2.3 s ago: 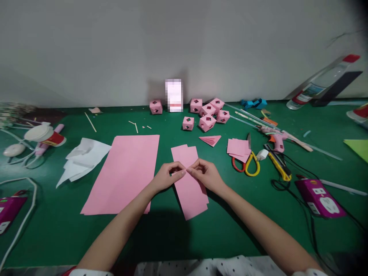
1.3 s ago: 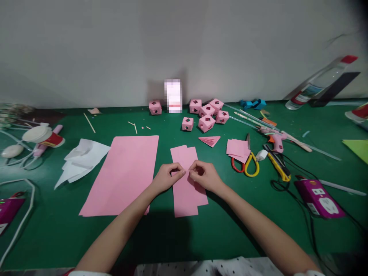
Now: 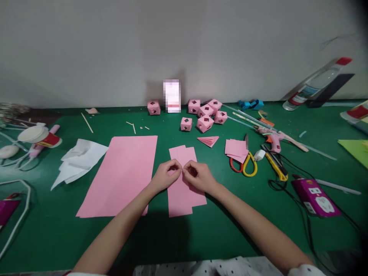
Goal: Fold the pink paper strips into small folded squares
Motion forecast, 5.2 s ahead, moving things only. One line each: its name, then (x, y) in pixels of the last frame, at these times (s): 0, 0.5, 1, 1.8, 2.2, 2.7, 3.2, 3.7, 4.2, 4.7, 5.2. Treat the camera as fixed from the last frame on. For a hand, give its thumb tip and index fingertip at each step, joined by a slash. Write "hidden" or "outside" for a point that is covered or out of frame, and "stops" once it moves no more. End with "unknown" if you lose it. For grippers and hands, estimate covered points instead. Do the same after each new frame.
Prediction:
pink paper strip: (179, 193) (194, 188) (191, 187) (187, 190) (184, 190) (185, 190) (190, 190) (187, 194) (193, 187) (192, 187) (194, 173)
left hand: (179, 170)/(182, 172) (175, 172)/(177, 173) (181, 166)/(180, 167) (183, 168)/(180, 172) (183, 169)/(181, 171) (182, 168)/(180, 171) (183, 169)/(182, 170) (178, 172)/(179, 175) (176, 172)/(175, 174) (176, 172)/(174, 174) (176, 167)/(176, 169)
right hand: (185, 172)/(184, 173) (194, 166)/(194, 168) (193, 164)/(195, 168) (196, 168)/(197, 168) (193, 170)/(192, 171) (197, 168)/(196, 169) (191, 166)/(192, 170) (186, 170)/(187, 173) (192, 162)/(194, 166) (192, 162)/(194, 167) (200, 152)/(199, 157)

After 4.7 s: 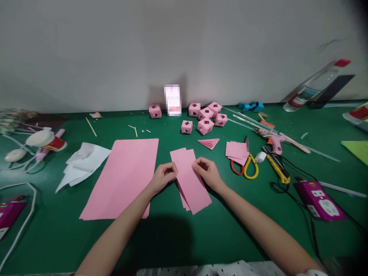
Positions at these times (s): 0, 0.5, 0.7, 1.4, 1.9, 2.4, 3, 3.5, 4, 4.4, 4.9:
pink paper strip: (193, 189) (195, 176) (195, 177) (190, 184) (186, 188) (185, 188) (189, 188) (188, 189) (188, 191) (188, 192) (181, 193)
left hand: (177, 175)/(175, 176) (177, 169)/(177, 172) (178, 168)/(179, 171) (181, 167)/(181, 161) (182, 170)/(183, 163) (181, 169)/(182, 166) (174, 165)/(182, 166) (182, 169)/(181, 168) (183, 169)/(181, 172) (184, 172)/(183, 175) (178, 169)/(175, 172)
right hand: (192, 165)/(195, 169) (200, 155)/(200, 159) (200, 155)/(200, 158) (192, 166)/(192, 162) (190, 166)/(188, 162) (191, 166)/(188, 163) (194, 166)/(188, 164) (193, 164)/(188, 161) (187, 169)/(187, 166) (187, 172)/(186, 171) (192, 169)/(192, 169)

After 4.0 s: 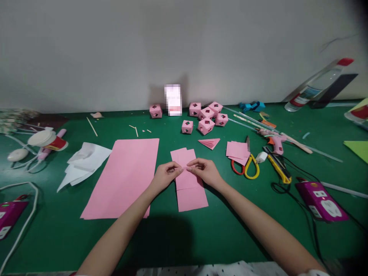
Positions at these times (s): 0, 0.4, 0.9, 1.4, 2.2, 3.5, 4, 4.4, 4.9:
pink paper strip: (188, 191) (189, 192) (182, 193) (186, 195) (191, 193) (192, 183) (194, 184) (191, 185) (177, 187)
left hand: (183, 169)/(182, 172) (185, 172)/(183, 175) (178, 169)/(175, 172) (182, 172)/(180, 174) (180, 172)/(181, 174) (180, 170)/(179, 159) (181, 174)/(183, 160) (181, 170)/(183, 165) (176, 163)/(180, 162)
right hand: (188, 169)/(188, 166) (188, 172)/(186, 171) (192, 169)/(192, 169) (191, 172)/(190, 174) (188, 169)/(189, 172) (197, 157)/(199, 162) (196, 158)/(194, 158) (196, 159)/(192, 166) (194, 169)/(186, 163)

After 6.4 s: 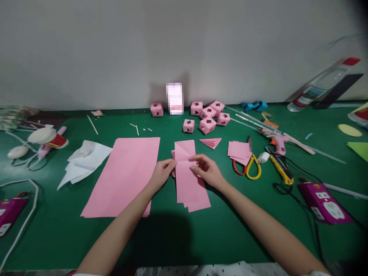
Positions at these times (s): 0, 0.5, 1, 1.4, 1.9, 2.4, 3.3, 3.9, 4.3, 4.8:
pink paper strip: (186, 179) (182, 185) (181, 187) (182, 187) (182, 186) (184, 184) (186, 187) (187, 188) (190, 180) (177, 180)
left hand: (177, 161)/(176, 172) (182, 167)/(181, 170) (182, 170)/(184, 167) (183, 171)/(186, 170) (180, 168)/(180, 169) (181, 167)/(182, 167) (183, 171)/(186, 169) (182, 171)/(184, 171) (173, 164)/(173, 165) (177, 162)/(176, 156)
right hand: (192, 168)/(191, 161) (190, 169)/(188, 164) (189, 169)/(186, 167) (191, 171)/(189, 169) (197, 164)/(196, 164) (191, 168)/(188, 162) (189, 170)/(187, 168) (189, 171)/(186, 171) (193, 165)/(191, 163) (193, 169)/(194, 151)

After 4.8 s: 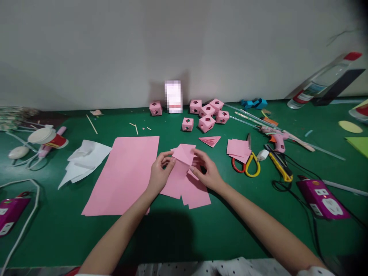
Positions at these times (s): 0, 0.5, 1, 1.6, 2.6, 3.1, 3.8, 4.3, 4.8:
pink paper strip: (175, 179) (174, 174) (175, 168) (174, 168) (165, 176) stops
small creased pink paper square: hidden (195, 171) (192, 170) (192, 171) (200, 171) (196, 175) (196, 178) (195, 180) (193, 177)
left hand: (176, 161)/(175, 154) (178, 167)/(182, 162) (179, 163)/(177, 149) (179, 163)/(177, 150) (179, 176)/(178, 161) (188, 185)/(191, 170) (189, 184)/(188, 178) (191, 185)/(190, 179) (184, 178)/(185, 179)
right hand: (192, 167)/(193, 149) (197, 161)/(198, 150) (197, 162)/(194, 153) (199, 164)/(194, 156) (208, 169)/(204, 161) (202, 171)/(206, 157) (202, 173)/(203, 164) (194, 179)/(196, 166) (201, 169)/(201, 171)

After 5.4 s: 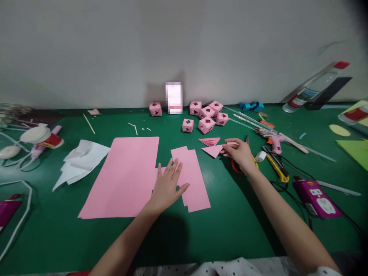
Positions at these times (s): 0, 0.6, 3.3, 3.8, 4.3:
pink paper strip: (164, 176) (162, 176) (184, 169) (189, 169) (183, 172)
small creased pink paper square: (213, 151) (210, 143) stops
left hand: (187, 183)/(183, 163) (187, 182)/(183, 164) (177, 170)/(171, 159) (180, 166)/(179, 164) (180, 164)/(178, 161)

